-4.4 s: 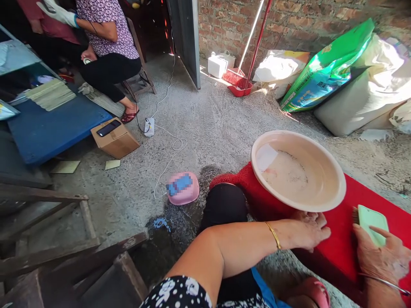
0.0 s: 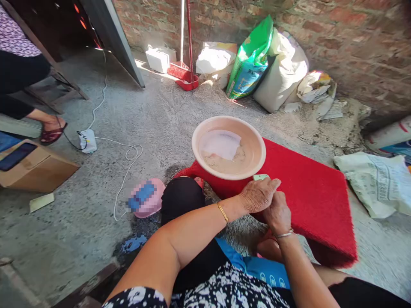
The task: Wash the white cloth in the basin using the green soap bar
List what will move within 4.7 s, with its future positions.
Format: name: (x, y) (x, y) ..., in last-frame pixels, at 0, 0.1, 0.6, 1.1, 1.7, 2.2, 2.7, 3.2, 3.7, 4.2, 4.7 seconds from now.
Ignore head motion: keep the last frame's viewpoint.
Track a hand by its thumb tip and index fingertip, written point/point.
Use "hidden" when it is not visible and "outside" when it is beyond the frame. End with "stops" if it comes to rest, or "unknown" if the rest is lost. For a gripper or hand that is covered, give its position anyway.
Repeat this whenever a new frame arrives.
light green soap-shaped scrub brush: (261, 180) (269, 186) (272, 206) (340, 232) (331, 242) (279, 201) (274, 193) (271, 182) (258, 185) (292, 191) (325, 203)
left hand: (273, 190)/(278, 183) (274, 193)/(280, 187) (282, 190)/(287, 185) (282, 189)/(290, 184) (279, 187)/(289, 183) (247, 237)/(249, 238) (243, 239)/(248, 235) (245, 234)/(248, 229) (245, 232)/(249, 227) (244, 229)/(248, 227) (248, 227)/(250, 225)
right hand: (265, 196)/(266, 193) (267, 197)/(268, 194) (263, 202)/(266, 198) (327, 233)/(336, 234) (321, 248)/(333, 248) (273, 212)/(279, 206) (269, 201)/(275, 196) (264, 189)/(272, 186) (252, 194)/(259, 190) (285, 196)/(293, 195) (314, 203)/(322, 204)

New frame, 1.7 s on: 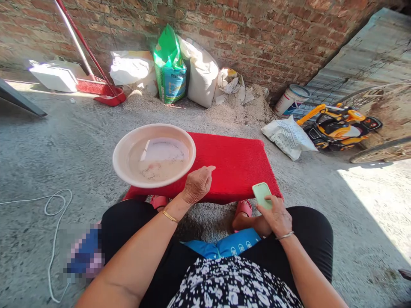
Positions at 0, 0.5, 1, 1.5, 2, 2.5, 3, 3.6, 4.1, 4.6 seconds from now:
light green soap-shaped scrub brush: (263, 195) (219, 184) (214, 179) (211, 171) (200, 179) (227, 171) (251, 169) (254, 175) (254, 174) (229, 174)
left hand: (209, 175)/(215, 168) (205, 228)/(208, 228) (206, 231)/(210, 225) (206, 226)/(209, 219) (207, 224)/(210, 217) (205, 222)/(209, 217) (207, 218)/(210, 215) (204, 214)/(209, 212) (206, 213)/(208, 212) (214, 213)/(214, 212)
right hand: (258, 203)/(265, 199) (217, 196)/(221, 188) (212, 188)/(217, 181) (207, 179)/(213, 174) (198, 188)/(204, 182) (223, 178)/(229, 174) (244, 172)/(251, 171) (248, 178)/(254, 176) (248, 178)/(254, 176) (226, 182)/(230, 177)

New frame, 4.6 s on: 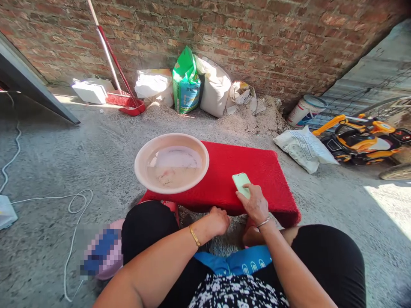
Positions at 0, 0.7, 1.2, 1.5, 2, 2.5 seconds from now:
light green soap-shaped scrub brush: (242, 185) (263, 189) (289, 186) (263, 179) (272, 177) (289, 185)
left hand: (225, 224)/(225, 223) (229, 232)/(230, 228) (235, 210)/(236, 191) stops
right hand: (239, 192)/(243, 188) (259, 196)/(264, 191) (285, 192)/(290, 190) (263, 187)/(266, 181) (270, 183)/(273, 178) (287, 190)/(291, 187)

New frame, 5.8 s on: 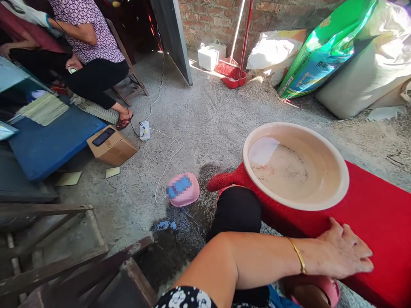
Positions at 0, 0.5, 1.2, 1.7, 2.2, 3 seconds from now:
light green soap-shaped scrub brush: hidden hidden (405, 246) (387, 232) outside (349, 228)
left hand: (355, 253)/(365, 263) (349, 250)/(362, 260) (338, 253)/(357, 253) (341, 255)/(366, 259) (368, 279)/(372, 281) (350, 298)/(346, 291)

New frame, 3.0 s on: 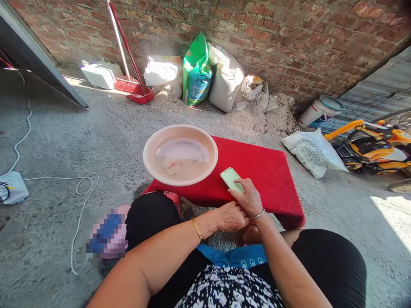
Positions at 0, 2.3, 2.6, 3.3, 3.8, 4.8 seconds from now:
light green soap-shaped scrub brush: (232, 181) (252, 194) (239, 191) (256, 190) (256, 190) (225, 146)
left hand: (245, 222)/(244, 219) (238, 222)/(236, 221) (238, 220)/(237, 221) (242, 203)/(244, 204) (249, 192)/(244, 182) (231, 149)/(225, 148)
right hand: (232, 188)/(236, 182) (249, 202)/(254, 195) (238, 201)/(242, 193) (268, 190)/(267, 189) (274, 191)/(273, 189) (273, 196)/(271, 191)

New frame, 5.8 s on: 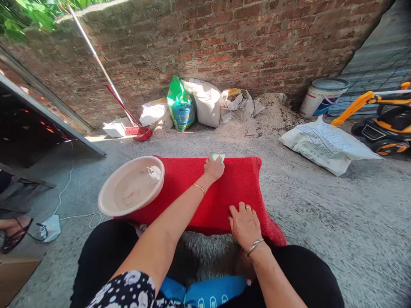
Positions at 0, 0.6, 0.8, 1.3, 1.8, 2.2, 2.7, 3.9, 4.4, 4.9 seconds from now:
light green soap-shaped scrub brush: (218, 161) (231, 164) (190, 166) (223, 169) (222, 173) (188, 178) (218, 176) (215, 188) (184, 192) (199, 190)
left hand: (221, 164)/(218, 160) (233, 169)/(230, 164) (198, 168)/(194, 165) (226, 176)/(223, 170) (226, 180)/(222, 172) (196, 181)/(192, 177) (221, 183)/(218, 176) (217, 196)/(215, 186) (190, 198)/(188, 189) (202, 198)/(201, 187)

